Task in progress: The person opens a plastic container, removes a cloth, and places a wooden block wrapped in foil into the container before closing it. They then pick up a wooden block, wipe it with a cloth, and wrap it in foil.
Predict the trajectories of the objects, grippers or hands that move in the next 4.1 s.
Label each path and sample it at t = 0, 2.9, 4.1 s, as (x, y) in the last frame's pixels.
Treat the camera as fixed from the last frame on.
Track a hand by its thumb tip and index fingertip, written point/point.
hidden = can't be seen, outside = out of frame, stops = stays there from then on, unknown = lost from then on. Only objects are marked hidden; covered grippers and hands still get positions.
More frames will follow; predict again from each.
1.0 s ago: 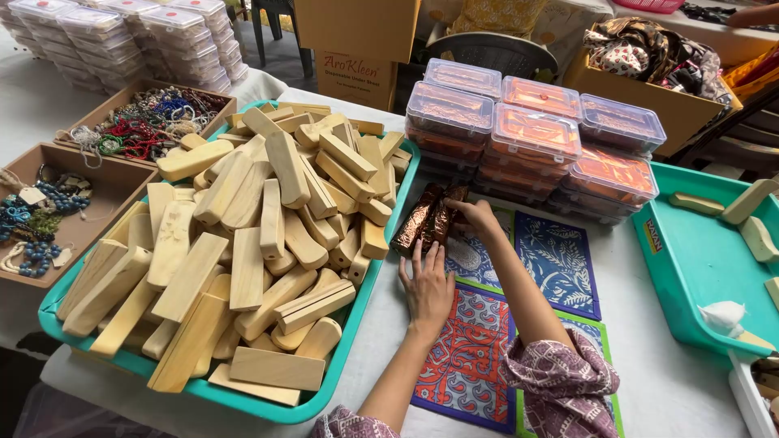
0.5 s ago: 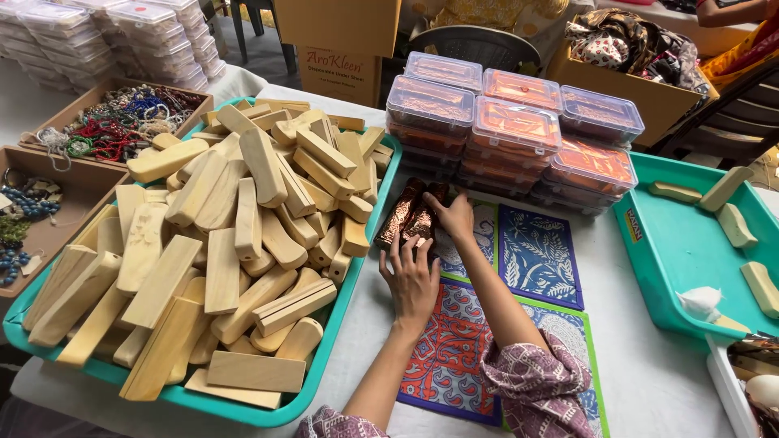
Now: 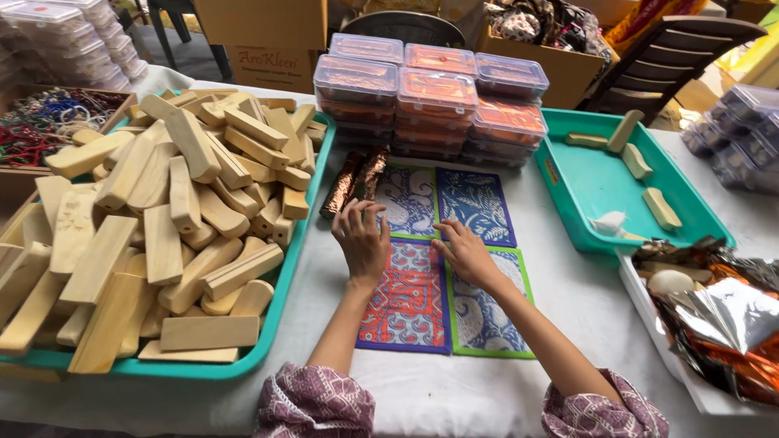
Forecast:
left hand: (388, 221)/(382, 209) (78, 435)/(68, 418) (468, 289)/(458, 253)
right hand: (434, 242)/(434, 225) (439, 270)/(443, 244) (574, 256)/(541, 248)

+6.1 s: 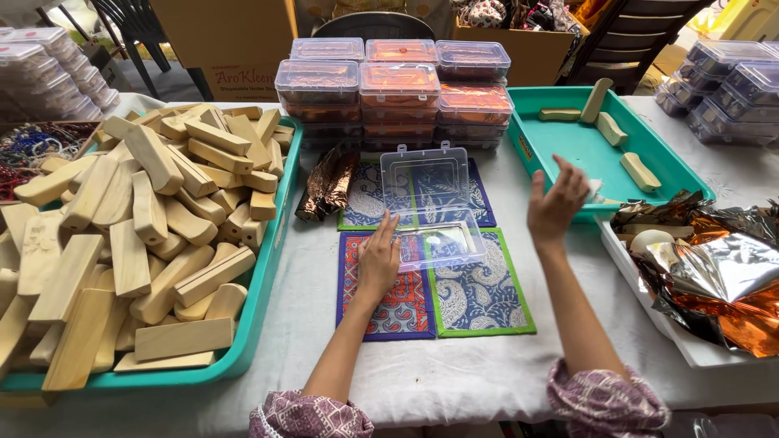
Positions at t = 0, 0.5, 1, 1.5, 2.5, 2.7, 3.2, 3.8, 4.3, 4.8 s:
small white cloth: (592, 191) (568, 201) (434, 246) (407, 255) (427, 246) (435, 240) (433, 242) (431, 244) (427, 256) (414, 226)
left hand: (395, 240)/(395, 215) (393, 243)/(395, 224) (395, 243)/(395, 222) (389, 242)/(389, 222) (431, 282)/(387, 222) (432, 282)/(387, 222) (432, 280)/(385, 221) stops
right hand: (535, 173)/(552, 161) (579, 197)/(576, 191) (443, 242)/(438, 240) (420, 260)/(410, 255) (436, 236)/(433, 236) (448, 235)/(443, 233) (410, 258)/(396, 257) (446, 233)/(439, 233) (447, 255)/(434, 251) (427, 226)/(420, 219)

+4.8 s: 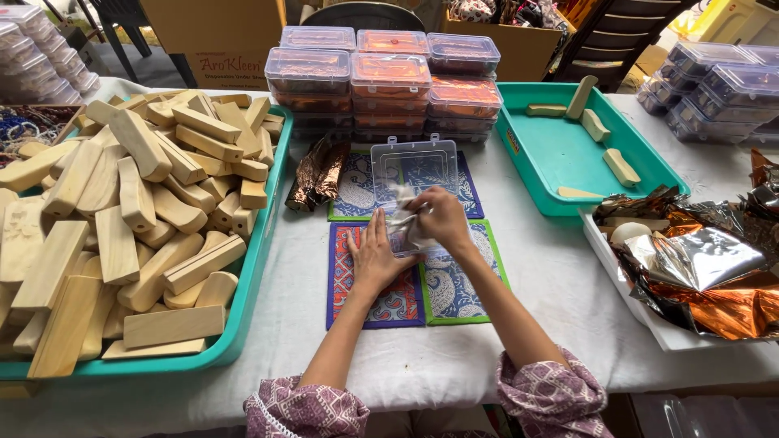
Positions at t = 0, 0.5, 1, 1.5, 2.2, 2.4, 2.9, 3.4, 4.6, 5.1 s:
clear plastic hinged container: (417, 200) (418, 210) (416, 203) (419, 201) (427, 200) (428, 199) (427, 203) (426, 201) (440, 203) (435, 209)
small white cloth: (408, 213) (549, 247) (563, 244) stops
wooden blocks in copper foil wrap: (325, 172) (325, 172) (325, 172) (325, 172) (327, 162) (328, 164) (344, 185) (348, 191) stops
left hand: (426, 261)/(376, 209) (429, 264)/(379, 211) (428, 263)/(378, 210) (363, 209)/(322, 191) (338, 189)/(318, 178) (335, 184)/(319, 184) (357, 192)/(337, 190) (334, 190)/(312, 180) (375, 243)/(346, 217) (373, 214)/(355, 202)
right hand: (419, 212)/(413, 206) (554, 240)/(548, 237) (434, 209)/(436, 200) (428, 220)/(431, 199) (427, 222)/(431, 200) (427, 221)/(431, 199) (426, 225)/(430, 202) (426, 224)/(431, 203) (464, 222)/(447, 205) (456, 216)/(447, 209)

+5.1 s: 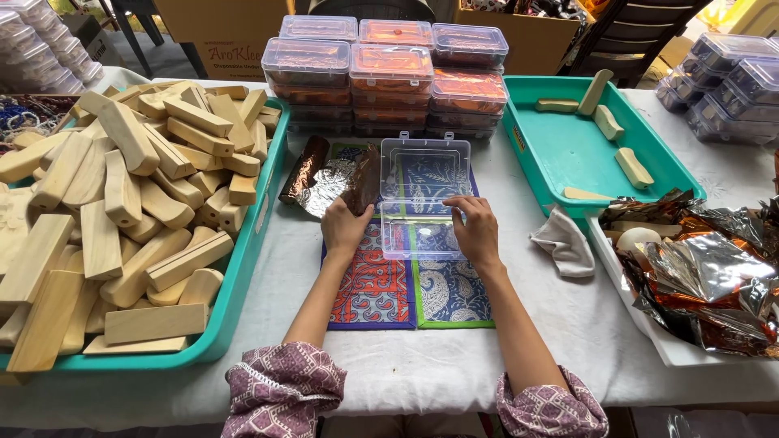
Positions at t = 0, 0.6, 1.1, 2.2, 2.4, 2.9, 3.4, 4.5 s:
clear plastic hinged container: (425, 202) (423, 199) (420, 176) stops
wooden blocks in copper foil wrap: (352, 183) (327, 176) (439, 188) (448, 188) (463, 184) (464, 181) (461, 188) (460, 197)
left hand: (371, 206)/(353, 194) (337, 190)/(324, 185) (432, 218)/(405, 183) (443, 215)/(413, 175) (453, 211)/(443, 162) (463, 215)/(470, 176) (450, 192)/(450, 162) (449, 231)/(439, 205)
right hand: (454, 209)/(445, 201) (444, 205)/(443, 198) (468, 192)/(442, 191) (466, 193)/(449, 194) (497, 194)/(458, 187) (511, 199)/(463, 182) (479, 191)/(461, 182) (494, 191)/(457, 184)

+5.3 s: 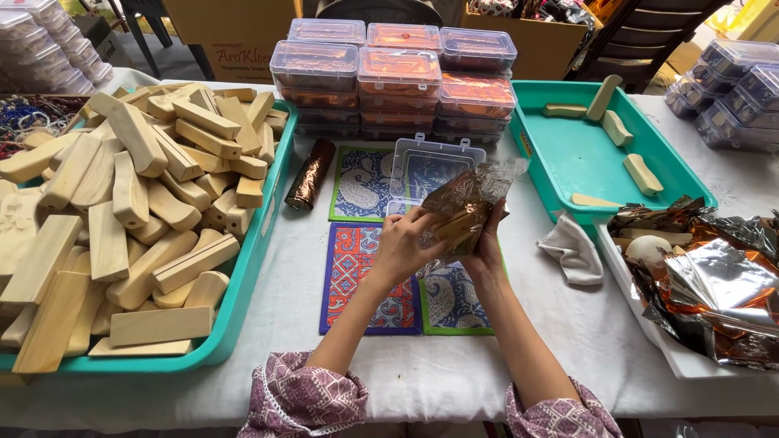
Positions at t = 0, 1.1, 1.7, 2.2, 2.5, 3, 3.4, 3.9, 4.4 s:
wooden blocks in copper foil wrap: (463, 215) (462, 221) (467, 219) (456, 218) (450, 210) (452, 211) (448, 213) stops
left hand: (448, 244)/(443, 218) (442, 237)/(437, 212) (448, 238)/(431, 197) (437, 226)/(427, 202) (426, 217)/(413, 196) (419, 211)/(417, 190) (417, 212)/(411, 190) (414, 212)/(405, 195) (418, 210)/(407, 195)
right hand: (506, 205)/(465, 195) (497, 203)/(482, 195) (500, 206)/(487, 200) (499, 196)/(468, 189) (474, 200)/(463, 202) (476, 205)/(464, 202) (477, 204)/(463, 204) (469, 210)/(462, 206) (462, 222)/(456, 210)

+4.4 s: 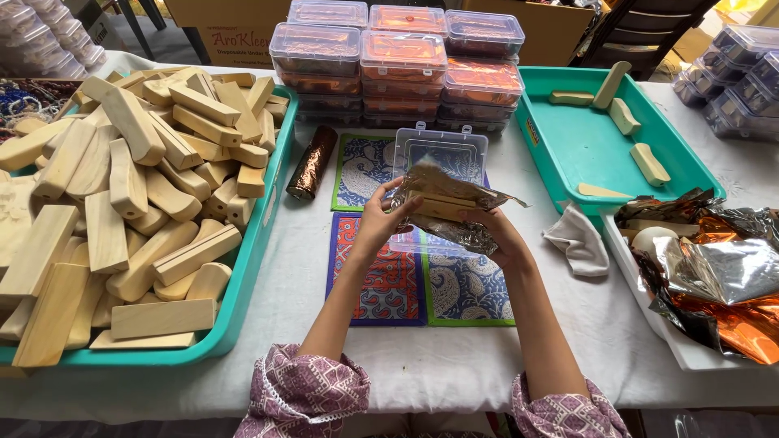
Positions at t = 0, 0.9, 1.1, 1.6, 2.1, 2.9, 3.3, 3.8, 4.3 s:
wooden blocks in copper foil wrap: (446, 204) (453, 190) (446, 202) (441, 188) (444, 199) (444, 216) (441, 210) stops
left hand: (419, 201)/(407, 185) (438, 233)/(426, 186) (426, 214)/(419, 199) (411, 197)/(402, 203) (419, 206)/(408, 202) (431, 243)/(413, 168) (425, 222)/(418, 203) (414, 199)/(402, 205) (421, 215)/(412, 196)
right hand: (463, 213)/(458, 201) (467, 206)/(460, 202) (465, 204)/(450, 201) (468, 211)/(459, 186) (466, 209)/(465, 204) (473, 204)/(466, 210) (480, 197)/(463, 199) (462, 205)/(456, 200) (470, 199)/(460, 203)

